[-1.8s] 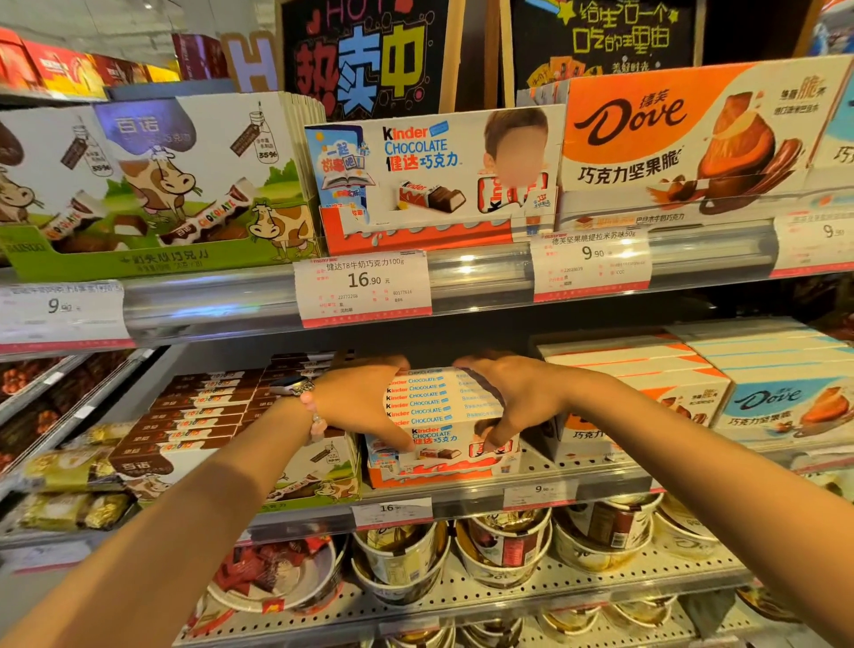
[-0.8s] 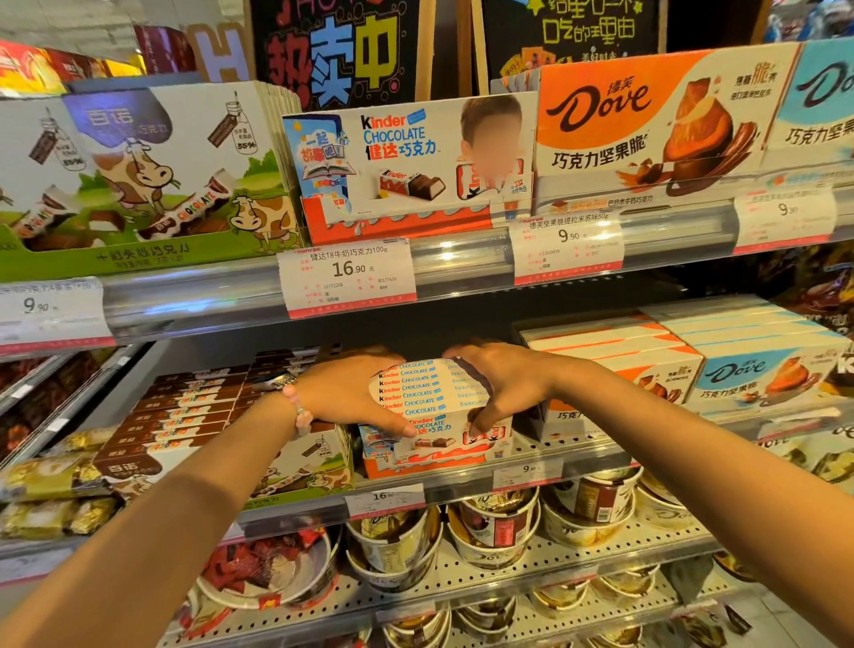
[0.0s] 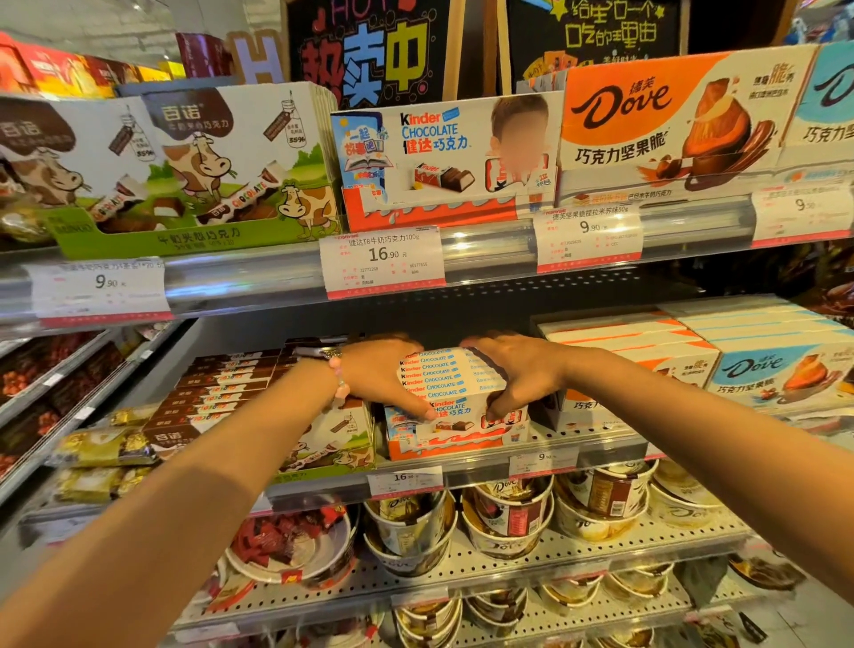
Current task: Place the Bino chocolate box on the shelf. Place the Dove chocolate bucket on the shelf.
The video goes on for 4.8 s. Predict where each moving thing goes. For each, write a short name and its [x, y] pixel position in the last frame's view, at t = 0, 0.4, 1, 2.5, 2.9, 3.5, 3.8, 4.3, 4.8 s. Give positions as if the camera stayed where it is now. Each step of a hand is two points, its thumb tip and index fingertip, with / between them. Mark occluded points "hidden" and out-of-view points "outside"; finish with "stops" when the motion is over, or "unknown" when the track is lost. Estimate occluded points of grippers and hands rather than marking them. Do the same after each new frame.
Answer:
cream and red chocolate wafer tub: [220, 588] [220, 588] hidden [197, 556] [179, 558] [195, 535] [193, 538] [204, 536] [206, 532]
dark brown and red chocolate wafer tub: [290, 541] [290, 541] [290, 541] [308, 531] [295, 537] [291, 524] [296, 527] [311, 521] [298, 524]
left hand: [436, 411]/[433, 376] [436, 413]/[423, 365] [276, 529]/[274, 513] [178, 601]/[146, 583] [153, 610]/[127, 574] [165, 539]/[142, 515] [184, 571]/[147, 527] [217, 562]/[152, 533] [207, 565]/[160, 533]
right hand: [484, 415]/[457, 344] [483, 415]/[455, 349] [396, 534]/[376, 501] [316, 555]/[339, 550] [307, 566]/[323, 561] [332, 494]/[338, 502] [336, 519]/[342, 513] [277, 547]/[350, 494] [269, 561]/[342, 501]

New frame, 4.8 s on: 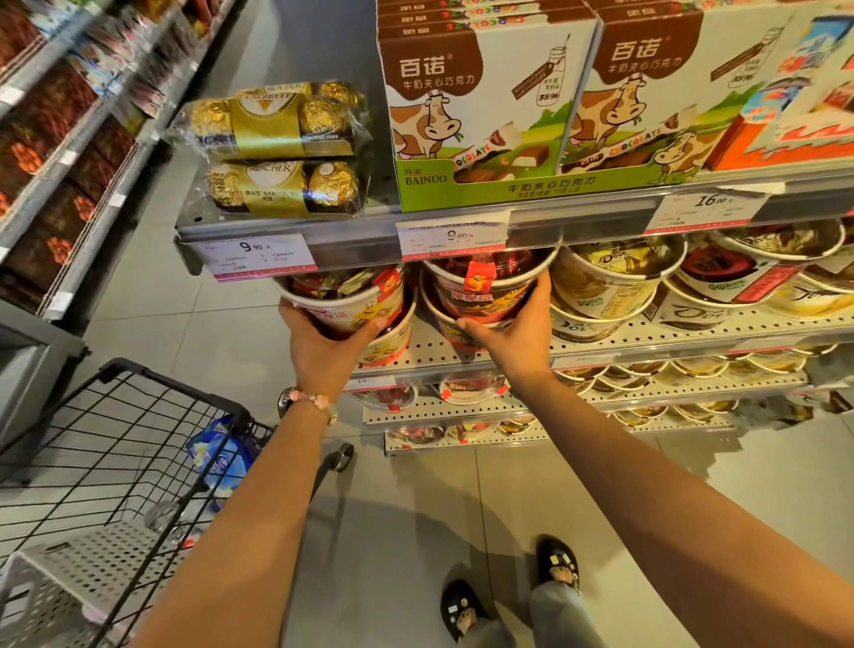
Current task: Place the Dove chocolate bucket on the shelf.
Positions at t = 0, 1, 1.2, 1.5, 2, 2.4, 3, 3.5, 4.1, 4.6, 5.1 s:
cream and red chocolate wafer tub: [343, 297] [339, 296] [333, 294] [353, 296] [393, 299] stops
yellow and white Dove tub: [614, 274] [614, 274] [614, 274] [614, 274] [614, 274] [623, 269] [604, 267] [612, 271] [612, 265] [597, 263] [580, 267]
pink and white Dove tub: [758, 261] [758, 261] [758, 261] [758, 261] [758, 261] [753, 254] [739, 251] [733, 254] [745, 249] [742, 251] [750, 252]
right hand: [454, 319]/[525, 260] [453, 307]/[529, 265] [457, 308]/[529, 261] [476, 315]/[537, 258] [715, 309]/[746, 266] [722, 285]/[824, 244] [717, 282]/[795, 232] [732, 290]/[783, 236] [722, 276]/[795, 226] [747, 290]/[781, 231] [740, 290]/[788, 230]

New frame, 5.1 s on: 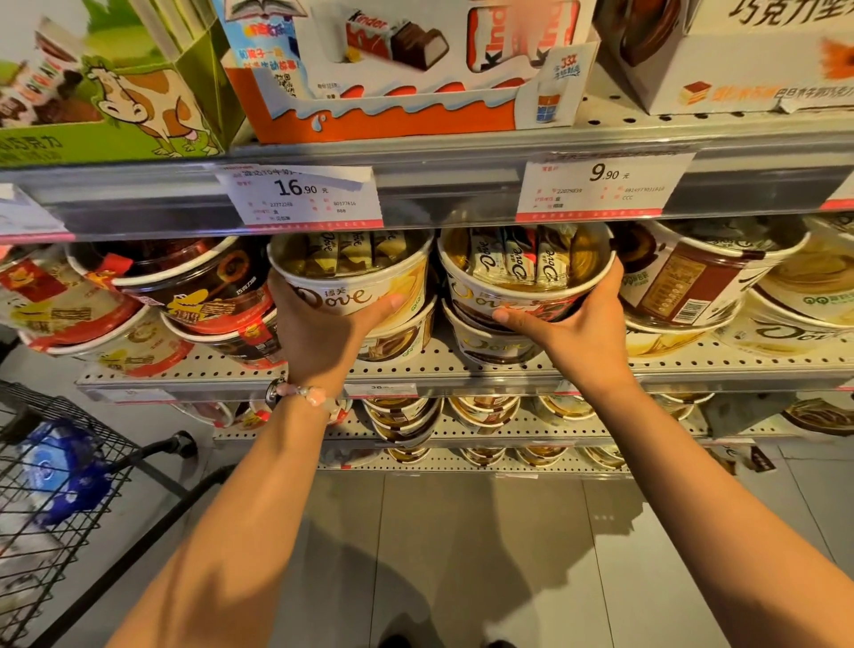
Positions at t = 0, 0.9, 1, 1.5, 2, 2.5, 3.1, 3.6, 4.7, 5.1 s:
yellow and white Dove tub: [352, 278] [350, 281] [351, 279] [357, 282] [399, 289] stops
pink and white Dove tub: [524, 271] [517, 271] [516, 269] [505, 277] stops
brown and white Dove tub: [701, 270] [701, 270] [701, 270] [701, 270] [701, 270] [667, 263] [661, 269] [678, 262] [667, 261] [664, 260]
yellow and white Dove tub: [814, 270] [814, 270] [814, 270] [814, 270] [814, 270] [834, 261] [824, 262] [836, 260] outside outside
left hand: [401, 295]/[327, 259] [392, 323]/[326, 269] [391, 323]/[317, 262] [416, 336]/[345, 311] [739, 309]/[646, 290] [741, 274]/[600, 262] [673, 314]/[608, 260] [715, 291]/[619, 247] [724, 295]/[596, 257] [728, 290]/[610, 255]
right hand: [498, 316]/[573, 248] [496, 310]/[571, 238] [498, 311]/[572, 239] [573, 325]/[619, 264] [850, 314]/outside [812, 280]/outside [845, 302]/outside [839, 299]/outside [830, 296]/outside [839, 301]/outside

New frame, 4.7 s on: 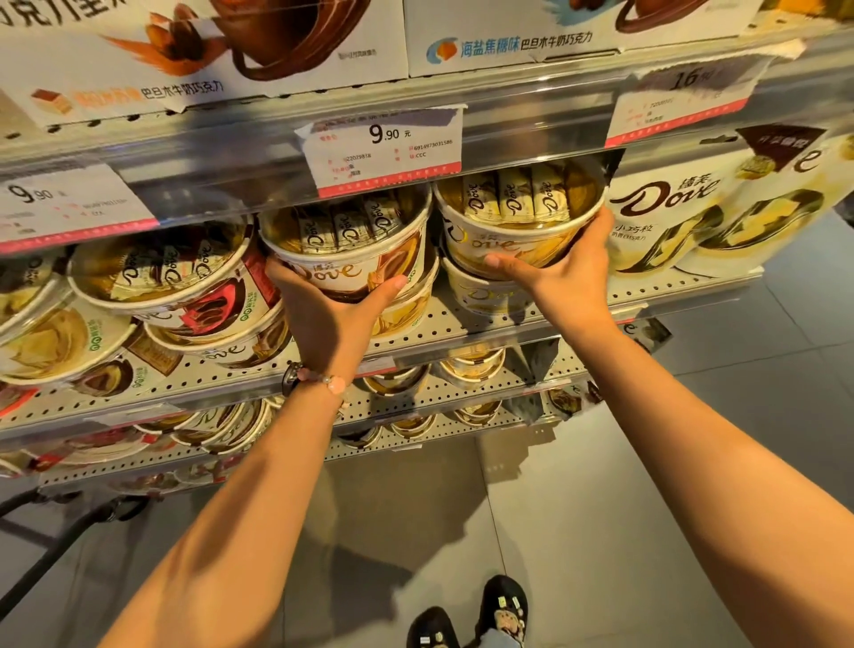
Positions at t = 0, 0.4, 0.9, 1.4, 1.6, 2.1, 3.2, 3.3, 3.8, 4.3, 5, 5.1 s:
Dove white chocolate pouch: [667, 214] [667, 214] [667, 214] [667, 214] [667, 214] [623, 203] [598, 176] [594, 170] stops
Dove white chocolate pouch: [774, 203] [774, 203] [774, 203] [774, 203] [774, 203] [741, 188] [749, 159] [724, 154] stops
Dove milk chocolate pouch: hidden hidden hidden hidden hidden hidden hidden hidden [572, 361] [547, 328] stops
Dove milk chocolate pouch: hidden hidden [629, 340] [629, 340] [629, 340] [629, 340] [629, 340] [629, 340] [629, 340] [616, 319] [623, 314] [622, 311]
left hand: [401, 272]/[284, 250] [400, 266]/[301, 246] [455, 302]/[380, 290] [655, 281]/[584, 260] [673, 281]/[569, 257] [665, 247]/[554, 244] [655, 268]/[567, 242] [653, 289]/[584, 257] [578, 365]/[548, 351] [554, 353]/[531, 333] [564, 364]/[520, 345] [562, 361]/[519, 343]
right hand: [490, 259]/[572, 197] [496, 263]/[567, 198] [568, 265]/[598, 215] [764, 233]/[847, 195] [752, 231]/[833, 190] [711, 240]/[773, 200] [736, 244]/[818, 207] [737, 266]/[812, 233] [624, 356]/[681, 331] [603, 347]/[627, 326] [606, 352]/[667, 327] [600, 351]/[662, 327]

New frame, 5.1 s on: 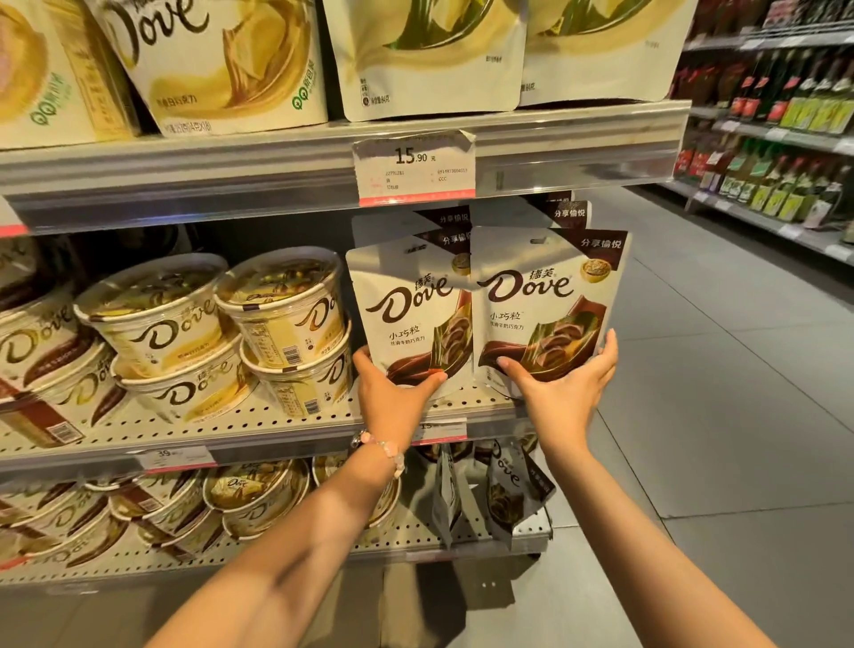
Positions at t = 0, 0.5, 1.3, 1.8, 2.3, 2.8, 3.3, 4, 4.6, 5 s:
white and brown Dove pouch: [446, 494] [446, 494] [446, 494] [449, 487] [444, 478] [437, 477] [439, 479] [416, 479] stops
left hand: [446, 375]/[381, 342] [431, 384]/[385, 335] [430, 452]/[391, 419] [462, 484]/[443, 468] [427, 463]/[432, 457] [433, 456]/[424, 438] [433, 458]/[429, 434] [302, 462]/[286, 453] [232, 379]/[115, 363] [207, 380]/[117, 355]
right hand: [503, 357]/[604, 326] [520, 359]/[580, 311] [548, 394]/[622, 358] [514, 510]/[534, 488] [538, 484]/[530, 476] [518, 514]/[523, 491] [526, 509]/[530, 489] [411, 466]/[411, 436] [268, 405]/[354, 354] [272, 396]/[352, 345]

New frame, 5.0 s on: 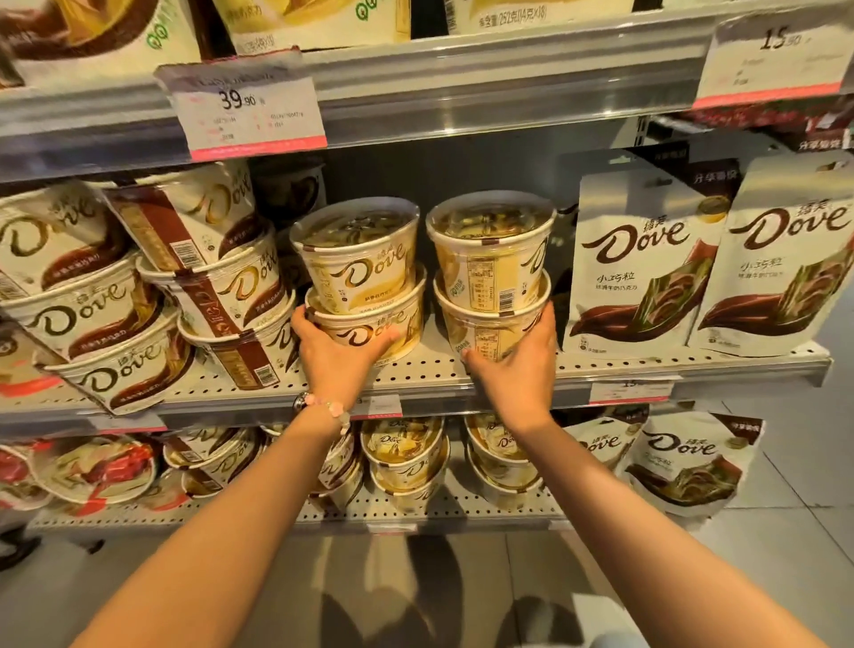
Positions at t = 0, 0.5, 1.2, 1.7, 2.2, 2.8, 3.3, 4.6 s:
left hand: [399, 329]/[305, 302] [388, 344]/[318, 298] [413, 337]/[307, 317] [402, 329]/[298, 310] [402, 330]/[299, 316] [403, 339]/[296, 313] [405, 341]/[300, 314] [398, 474]/[352, 438]
right hand: [464, 347]/[545, 296] [452, 332]/[544, 307] [462, 338]/[544, 295] [453, 344]/[549, 294] [456, 343]/[557, 285] [461, 348]/[554, 296] [454, 337]/[562, 304] [487, 473]/[525, 444]

